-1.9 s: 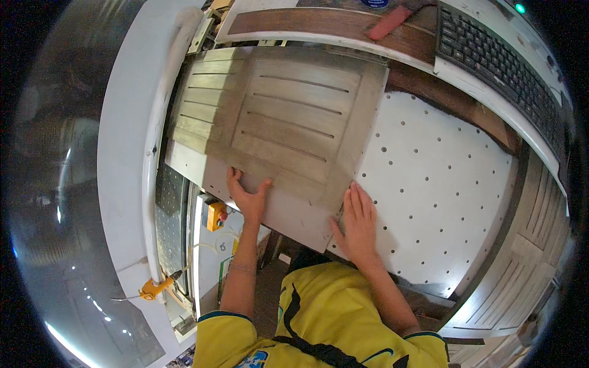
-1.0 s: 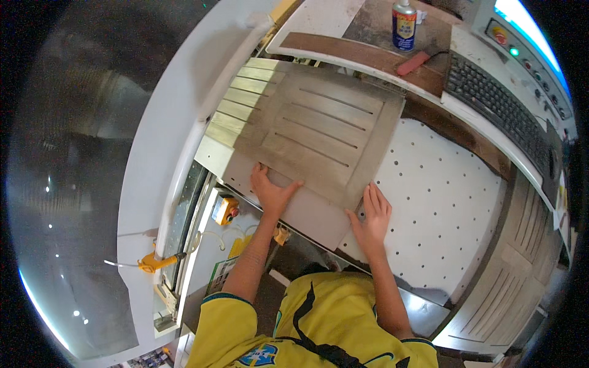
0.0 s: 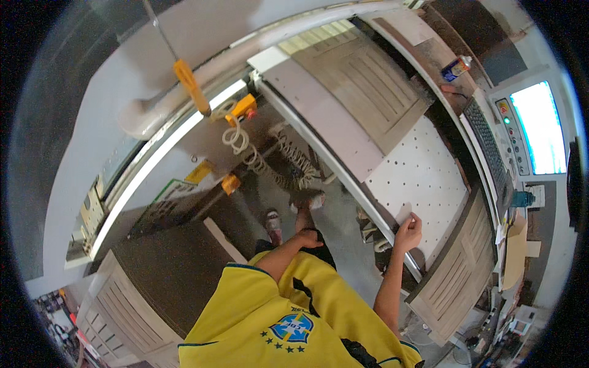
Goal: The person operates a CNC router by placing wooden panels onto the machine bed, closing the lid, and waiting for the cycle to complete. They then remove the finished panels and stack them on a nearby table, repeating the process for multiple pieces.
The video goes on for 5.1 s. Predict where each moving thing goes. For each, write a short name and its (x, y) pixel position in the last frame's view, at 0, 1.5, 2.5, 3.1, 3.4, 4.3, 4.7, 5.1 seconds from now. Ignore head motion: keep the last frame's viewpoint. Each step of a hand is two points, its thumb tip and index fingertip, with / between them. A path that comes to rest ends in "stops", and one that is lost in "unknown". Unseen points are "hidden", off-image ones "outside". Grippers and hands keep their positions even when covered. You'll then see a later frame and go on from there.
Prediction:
left hand: (322, 246)/(312, 243) (306, 234)/(294, 225) (297, 234)/(289, 230) (306, 234)/(300, 230) (313, 222)/(312, 221) (297, 237)/(291, 235) (297, 246)/(292, 248) (291, 246)/(286, 249)
right hand: (410, 217)/(412, 214) (408, 215)/(409, 214) (407, 219)/(408, 217) (408, 218)/(408, 216) (406, 215)/(407, 214) (393, 209)/(395, 206) (398, 218)/(400, 214) (399, 219)/(401, 215)

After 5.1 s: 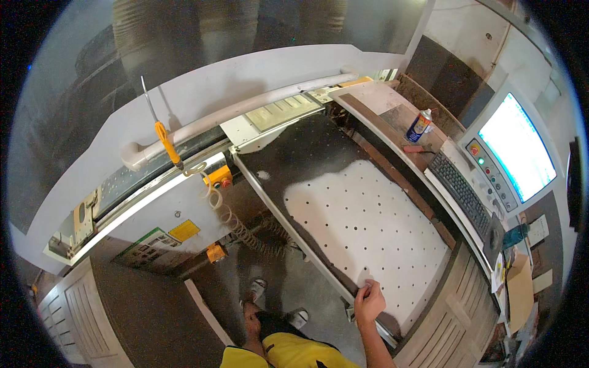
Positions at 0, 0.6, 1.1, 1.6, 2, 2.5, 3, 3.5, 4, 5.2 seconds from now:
yellow air blow gun with coiled hose: (167, 143) (167, 143) (167, 143) (167, 143) (167, 143) (167, 143) (167, 143) (167, 143) (167, 143) (283, 277)
left hand: (265, 317)/(261, 319) (262, 316)/(260, 319) (261, 319)/(258, 321) (260, 321)/(258, 323) (260, 329)/(258, 331) (261, 334)/(259, 335) (266, 323)/(264, 323) (273, 282)/(271, 280) (323, 288)/(325, 279) (289, 267)/(278, 273)
right hand: (368, 286)/(369, 282) (371, 295)/(373, 289) (375, 296)/(376, 292) (375, 291)/(375, 289) (376, 291)/(376, 289) (377, 293)/(376, 290) (370, 291)/(372, 287) (364, 283)/(366, 281) (364, 283)/(367, 282) (358, 283)/(361, 280)

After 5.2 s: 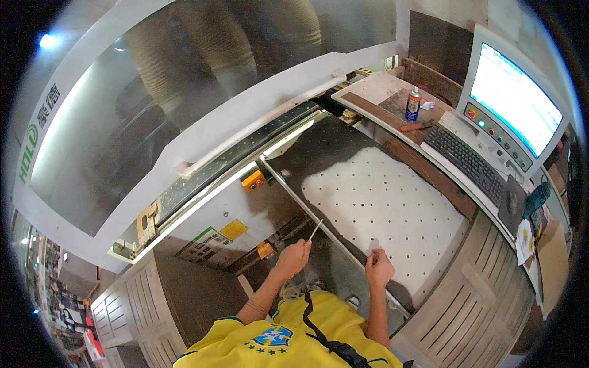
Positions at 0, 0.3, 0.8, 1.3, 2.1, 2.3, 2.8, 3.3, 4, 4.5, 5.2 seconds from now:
slotted wooden door panel: (280, 122) (280, 122) (280, 122) (280, 122) (280, 122) (280, 122) (280, 122) (280, 122) (280, 122) (369, 167) (331, 213)
yellow air blow gun with coiled hose: (300, 250) (223, 238) (243, 267) (272, 285) (324, 248) (342, 263) (313, 254) (316, 255) (311, 259) (212, 171) (196, 165)
left hand: (304, 240)/(298, 248) (226, 220)/(228, 229) (244, 253)/(242, 260) (286, 279)/(279, 281) (331, 247)/(331, 241) (326, 238)/(305, 211) outside (290, 357)/(304, 353) (298, 237)/(302, 246) (193, 155)/(207, 164) (267, 194)/(264, 189)
right hand: (371, 255)/(374, 253) (370, 254)/(373, 251) (371, 255)/(374, 252) (372, 253)/(374, 251) (322, 265)/(334, 247) (342, 265)/(339, 261) (318, 257)/(315, 259) (321, 260)/(313, 259) (312, 267)/(324, 267) (387, 239)/(398, 227) (352, 309)/(367, 314)

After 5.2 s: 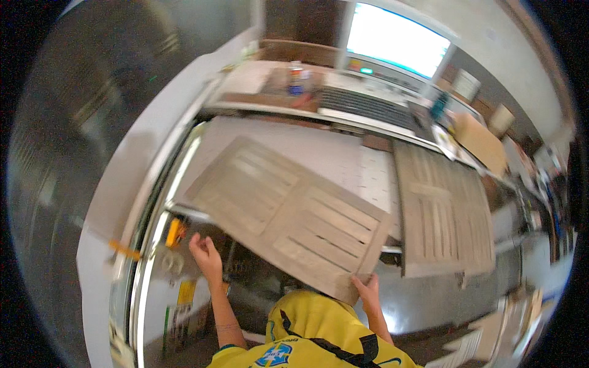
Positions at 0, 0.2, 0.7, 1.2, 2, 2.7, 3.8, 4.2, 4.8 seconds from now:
slotted wooden door panel: (281, 216) (282, 214) (375, 231) (474, 289) (477, 242) (470, 207) stops
slotted wooden door panel: (434, 193) (434, 193) (434, 193) (434, 193) (434, 193) (434, 193) (419, 217) (325, 222) (275, 188)
left hand: (205, 238)/(197, 234) (227, 230)/(225, 228) (300, 254)/(297, 248) (434, 278)/(429, 272) (447, 323)/(439, 325) (396, 253)/(385, 246) (380, 275)/(362, 269) (282, 289)/(277, 290) (322, 263)/(322, 268)
right hand: (355, 278)/(367, 272) (351, 274)/(361, 271) (426, 305)/(435, 298) (437, 367)/outside (463, 304)/(463, 306) (463, 261)/(472, 262) (434, 275)/(435, 276) (378, 277)/(383, 273) (355, 233)/(373, 220)

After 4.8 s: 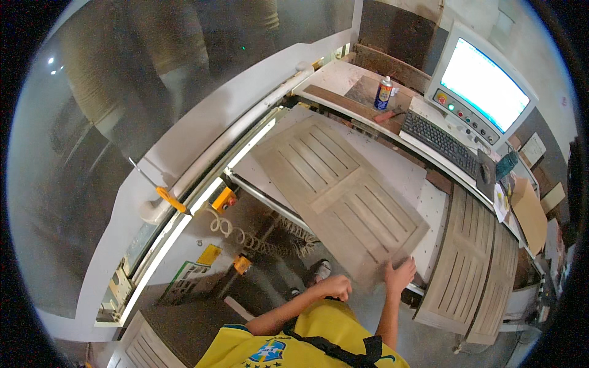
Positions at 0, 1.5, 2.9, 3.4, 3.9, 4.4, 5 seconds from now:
slotted wooden door panel: (336, 191) (283, 149) (288, 127) (288, 127) (287, 127) (283, 125) (291, 126)
left hand: (350, 278)/(347, 282) (273, 185)/(246, 168) (262, 170)/(247, 155) (264, 175)/(250, 157) (271, 165)/(252, 152) (267, 157)/(250, 149) (291, 244)/(287, 240)
right hand: (390, 262)/(411, 256) (347, 212)/(362, 194) (333, 209)/(349, 191) (329, 208)/(350, 189) (326, 201)/(349, 186) (325, 220)/(339, 209) (309, 346)/(303, 347)

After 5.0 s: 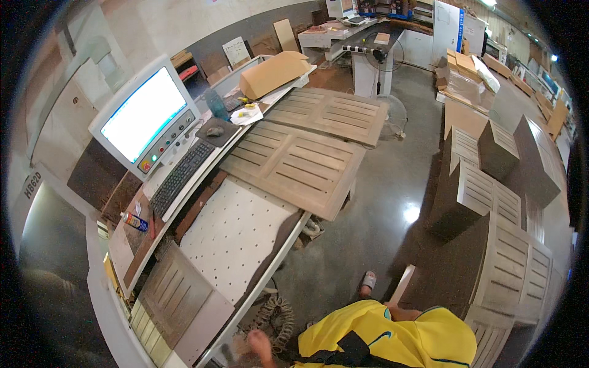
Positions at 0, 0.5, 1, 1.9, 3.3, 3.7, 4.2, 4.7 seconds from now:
slotted wooden door panel: (486, 342) (486, 342) (486, 342) (486, 342) outside outside outside outside
left hand: (260, 328)/(258, 330) (368, 266)/(362, 271) (366, 259)/(357, 257) (344, 266)/(329, 262) (439, 341)/(431, 323) (435, 313)/(433, 301) (451, 322)/(451, 308) (433, 326)/(421, 314)
right hand: (380, 301)/(382, 306) (392, 269)/(392, 273) (408, 275)/(406, 270) (372, 315)/(373, 321) (485, 361)/(488, 365) outside outside unknown

